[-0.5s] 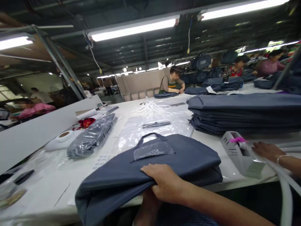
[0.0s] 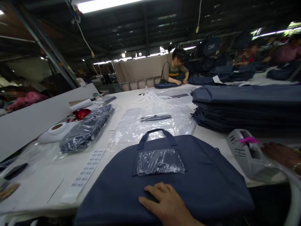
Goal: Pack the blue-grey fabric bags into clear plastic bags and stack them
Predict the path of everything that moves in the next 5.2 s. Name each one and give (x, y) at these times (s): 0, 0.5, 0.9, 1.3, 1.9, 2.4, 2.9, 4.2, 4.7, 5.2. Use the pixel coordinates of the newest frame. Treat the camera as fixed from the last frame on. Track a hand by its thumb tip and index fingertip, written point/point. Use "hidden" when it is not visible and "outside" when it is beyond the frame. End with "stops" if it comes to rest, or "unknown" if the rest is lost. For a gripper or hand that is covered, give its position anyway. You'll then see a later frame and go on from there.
blue-grey fabric bag: (162, 182) (160, 174) (160, 174) (159, 177) (159, 170) (166, 165) (167, 147) (164, 133) stops
clear plastic bag: (153, 124) (153, 124) (153, 124) (153, 124) (153, 124) (153, 124) (153, 123) (147, 125) (149, 120) (150, 124)
right hand: (150, 221)/(138, 200) (146, 219)/(139, 189) (159, 161)/(156, 162) (160, 127)/(162, 121) (151, 146)/(154, 154) (145, 156)/(150, 161) (147, 148)/(153, 156) (185, 127)/(182, 121) (193, 116)/(189, 113) (202, 130)/(199, 129)

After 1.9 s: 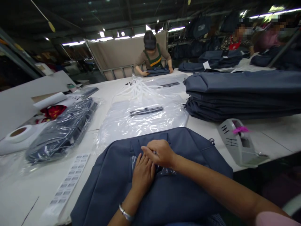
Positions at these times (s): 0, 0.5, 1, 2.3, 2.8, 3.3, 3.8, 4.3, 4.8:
blue-grey fabric bag: (155, 179) (161, 166) (161, 147) (158, 134) (158, 134) (158, 134) (158, 134) (158, 134) (156, 162)
clear plastic bag: (143, 118) (143, 118) (144, 117) (137, 120) (138, 115) (141, 119) stops
left hand: (154, 164)/(157, 155) (140, 131)/(141, 130) (148, 126)/(147, 129) (140, 114)/(141, 114) (137, 112)/(138, 111) (115, 130)/(117, 126) (103, 135)/(105, 137) (103, 133)/(110, 134) unknown
right hand: (143, 149)/(148, 156) (137, 157)/(144, 162) (139, 150)/(146, 157) (178, 119)/(174, 113) (186, 107)/(182, 104) (195, 122)/(191, 120) (191, 121)/(189, 122) (189, 122)/(185, 126) (184, 123)/(183, 125)

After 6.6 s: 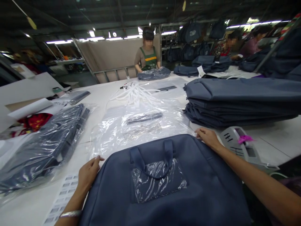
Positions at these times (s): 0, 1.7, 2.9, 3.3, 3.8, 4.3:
blue-grey fabric bag: (162, 185) (162, 185) (149, 187) (127, 185) (119, 171) (138, 168)
clear plastic bag: (143, 131) (153, 157) (153, 194) (132, 199) (134, 189) (150, 186)
left hand: (100, 156)/(103, 160) (81, 207)/(84, 206) outside (195, 192)/(219, 185) (175, 164)/(184, 148) (184, 218)/(189, 203)
right hand: (196, 130)/(195, 133) (224, 158)/(219, 149) (229, 176)/(217, 167) (209, 166)/(198, 159) (230, 190)/(215, 177) outside

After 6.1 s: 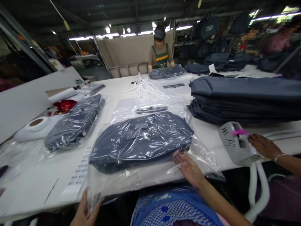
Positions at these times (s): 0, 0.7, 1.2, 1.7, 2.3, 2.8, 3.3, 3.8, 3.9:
blue-grey fabric bag: (143, 139) (143, 139) (145, 138) (151, 136) (151, 137) (148, 143) stops
clear plastic bag: (146, 152) (152, 160) (152, 159) (163, 161) (163, 160) (163, 161) (156, 158) (156, 165) (155, 165)
left hand: (100, 198)/(93, 188) (103, 212)/(105, 216) (153, 160)/(158, 146) (154, 152)/(160, 141) (159, 155)/(165, 147) (155, 160)/(161, 153) (149, 174)/(154, 169) (142, 176)/(149, 169) (141, 177)/(148, 170)
right hand: (186, 152)/(183, 149) (173, 164)/(170, 161) (171, 161)/(168, 158) (195, 170)/(189, 172) (175, 180)/(171, 182) (176, 168)/(168, 165) (176, 166)/(168, 163) (218, 148)/(209, 137) (227, 154)/(214, 144)

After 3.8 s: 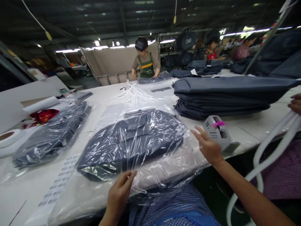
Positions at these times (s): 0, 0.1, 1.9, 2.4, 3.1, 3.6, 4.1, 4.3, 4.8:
clear plastic bag: (132, 158) (132, 160) (145, 164) stops
white foam strip: hidden hidden hidden outside outside (102, 146) (177, 175) (195, 201) outside
left hand: (128, 180)/(136, 172) (127, 182)/(135, 173) outside outside outside outside (147, 179)/(146, 166) (143, 171)/(144, 164) (145, 169)/(146, 163)
right hand: (202, 140)/(193, 131) (211, 145)/(198, 138) (160, 196)/(146, 199) outside outside (137, 112)/(129, 115) (198, 144)/(189, 143) (230, 154)/(217, 152) (249, 148)/(233, 142)

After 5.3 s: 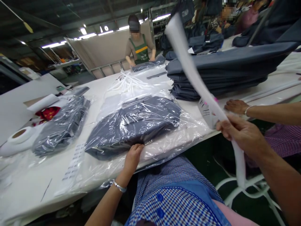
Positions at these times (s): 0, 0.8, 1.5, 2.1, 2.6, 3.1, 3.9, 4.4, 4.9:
white foam strip: (214, 107) (201, 134) (191, 156) (165, 148) (198, 152) (188, 148) (161, 155) (144, 153) (140, 141)
left hand: (142, 149)/(145, 146) (168, 142)/(174, 132) (151, 128)/(161, 115) (146, 151)/(142, 138) (143, 156)/(136, 147) (140, 144)/(143, 139) (130, 136)/(136, 128) (131, 131)/(133, 126) (132, 131)/(133, 127)

